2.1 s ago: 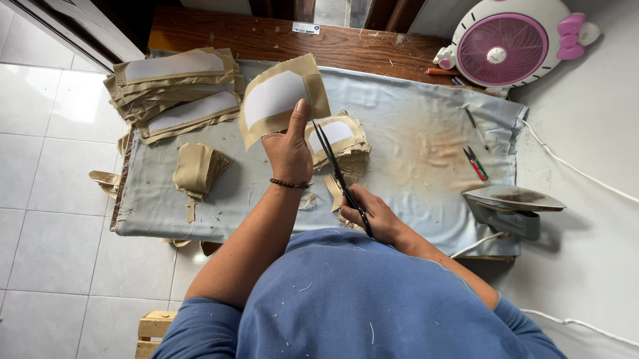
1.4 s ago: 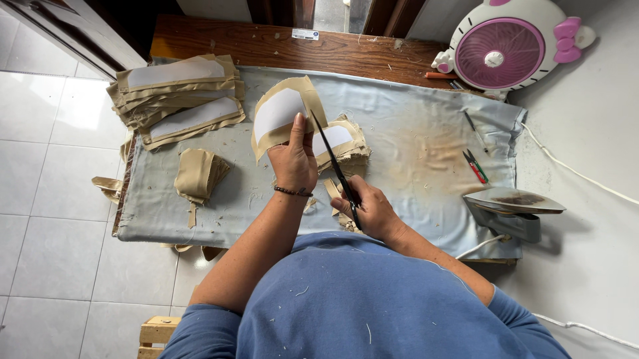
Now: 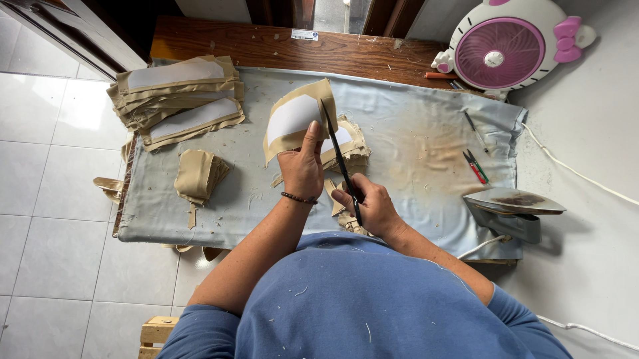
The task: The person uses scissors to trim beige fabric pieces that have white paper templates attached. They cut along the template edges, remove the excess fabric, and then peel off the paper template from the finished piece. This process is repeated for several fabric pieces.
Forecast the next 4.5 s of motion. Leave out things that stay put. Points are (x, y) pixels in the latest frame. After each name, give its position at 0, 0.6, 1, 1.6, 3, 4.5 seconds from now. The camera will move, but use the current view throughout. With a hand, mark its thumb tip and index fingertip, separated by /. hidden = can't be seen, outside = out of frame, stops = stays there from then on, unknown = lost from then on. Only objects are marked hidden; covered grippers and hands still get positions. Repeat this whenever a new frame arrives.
large black scissors: (341, 164) (342, 173) stops
beige fabric piece with white template: (299, 120) (287, 126) (289, 140) (289, 142) (291, 132) (298, 144)
left hand: (314, 121)/(307, 113) (299, 126)/(289, 116) (304, 138)/(297, 129) (309, 143)/(301, 133) stops
right hand: (332, 191)/(347, 197) (337, 201)/(349, 206) (341, 208)/(353, 212) (341, 209)/(353, 214) (347, 209)/(363, 209) (340, 208)/(358, 208)

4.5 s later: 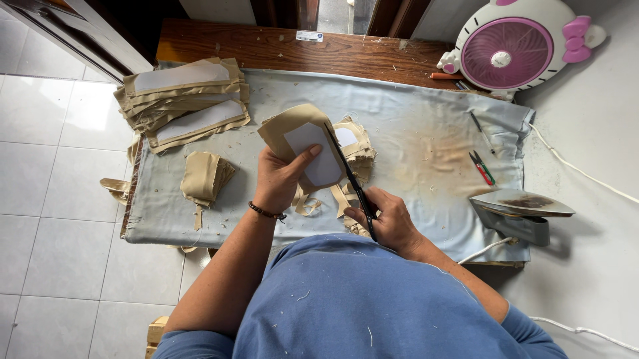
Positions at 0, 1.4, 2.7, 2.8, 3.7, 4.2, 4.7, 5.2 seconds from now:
large black scissors: (352, 179) (356, 185) (363, 192) (362, 191) (411, 185) (409, 188) (399, 180) (370, 188)
beige fabric piece with white template: (305, 148) (306, 164) (310, 181) (309, 180) (326, 167) (322, 178) (320, 188) (314, 190)
left hand: (320, 148)/(311, 138) (311, 145)/(310, 151) (326, 163)/(322, 168) (321, 157)/(317, 166) (308, 142)/(316, 142) (309, 147)/(311, 148) (331, 170)/(322, 172) (331, 175)/(323, 173)
right hand: (347, 211)/(364, 211) (356, 214)/(372, 217) (368, 221)/(384, 217) (367, 220)/(384, 218) (398, 204)/(415, 207) (393, 213)/(410, 208) (402, 200)/(396, 199) (380, 224)/(401, 210)

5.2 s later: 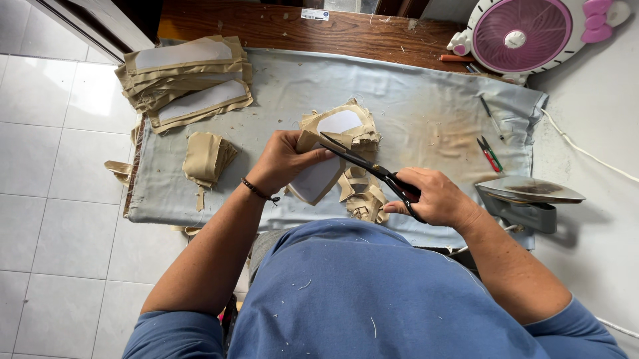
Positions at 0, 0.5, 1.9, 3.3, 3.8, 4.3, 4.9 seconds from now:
large black scissors: (373, 170) (374, 167) (377, 139) (363, 170) (360, 168) (371, 139) (361, 133)
beige fabric piece with white template: (316, 170) (317, 168) (332, 170) (312, 171) (312, 171) (324, 159) (318, 151)
left hand: (334, 154)/(326, 153) (332, 151)/(325, 151) (347, 152)/(348, 137) (329, 160)/(329, 124) (333, 163)/(329, 118) (324, 132)/(324, 129) (314, 123)/(313, 124)
right hand: (383, 207)/(405, 193) (387, 199)/(409, 192) (364, 176)/(374, 172) (373, 200)/(396, 194) (368, 196)/(386, 193) (346, 183)/(359, 174) (340, 172)/(353, 170)

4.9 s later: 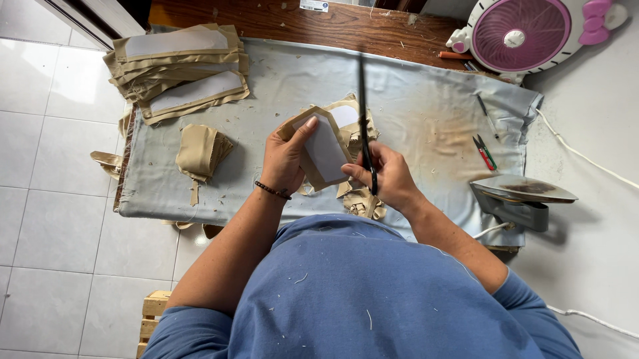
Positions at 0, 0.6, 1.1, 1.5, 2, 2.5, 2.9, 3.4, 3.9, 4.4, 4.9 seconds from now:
large black scissors: (363, 130) (366, 158) (364, 159) (375, 144) (383, 126) (369, 164) (367, 164) (370, 160) (368, 158) (414, 164) (424, 164)
beige fabric piece with white template: (319, 148) (315, 154) (315, 155) (315, 143) (324, 145) (301, 129) (302, 130) (309, 136) (319, 144) (321, 142) (345, 135)
left hand: (317, 119)/(315, 119) (317, 126)/(315, 123) (317, 129)/(314, 125) (297, 108)/(306, 110) (336, 138)/(326, 130) (314, 120)/(302, 110) (311, 120)/(300, 109) (325, 134)/(314, 121) (339, 146)/(330, 131) (309, 129)/(314, 130) (348, 145)/(341, 135)
right hand: (341, 169)/(355, 167) (367, 187)/(389, 183) (365, 188)/(389, 186) (363, 180)/(373, 183) (352, 163)/(363, 166) (368, 197)/(383, 192) (365, 194)/(381, 194) (368, 191)/(386, 187) (366, 187)/(387, 188) (398, 179)/(413, 186) (342, 173)/(360, 145)

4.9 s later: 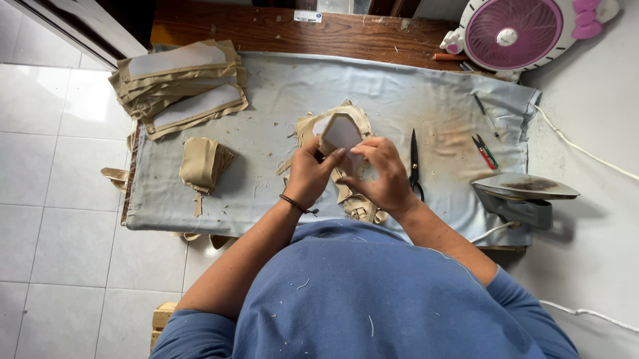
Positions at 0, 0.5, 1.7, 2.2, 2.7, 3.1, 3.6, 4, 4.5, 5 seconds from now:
beige fabric piece with white template: (339, 142) (334, 159) (343, 162) (350, 161) (369, 158) (369, 153) (356, 159) (357, 157) (358, 156) (362, 154)
left hand: (343, 151)/(337, 142) (340, 148)/(324, 137) (347, 156)/(342, 140) (340, 137)/(339, 142) (358, 141)/(355, 130) (359, 149)/(356, 145) (344, 143)/(346, 138) (345, 150)/(338, 126) (353, 155)/(346, 130) (346, 139)/(339, 138)
right hand: (337, 179)/(353, 150) (339, 164)/(351, 151) (357, 153)/(347, 149) (360, 142)/(356, 137) (380, 134)/(384, 120) (375, 132)/(378, 123) (362, 156)/(359, 149) (359, 145)/(363, 143) (359, 141)/(363, 140) (364, 143)/(374, 137)

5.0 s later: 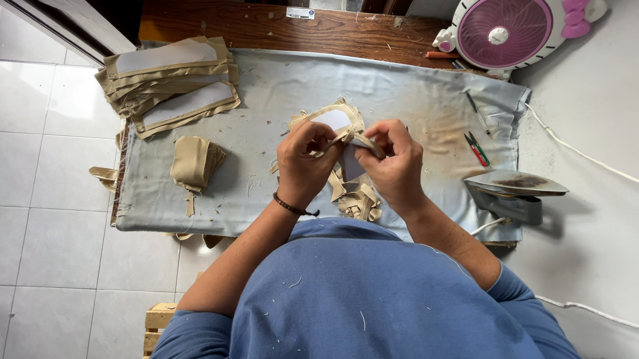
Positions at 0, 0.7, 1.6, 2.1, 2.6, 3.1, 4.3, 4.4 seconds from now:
beige fabric piece with white template: (356, 153) (377, 131) (350, 133) (351, 132) (338, 131) (348, 147) (355, 141) (355, 139)
left hand: (341, 138)/(333, 136) (366, 173)/(360, 158) (335, 126)/(324, 120) (331, 118)/(318, 131) (329, 111)/(320, 103) (347, 125)/(340, 116) (314, 116)/(312, 103) (344, 142)/(334, 117)
right hand: (358, 141)/(369, 135) (383, 111)/(385, 112) (373, 135)/(367, 126) (371, 133)/(370, 127) (340, 171)/(367, 148) (363, 129)/(360, 134) (372, 109)/(370, 114) (375, 107)/(375, 112)

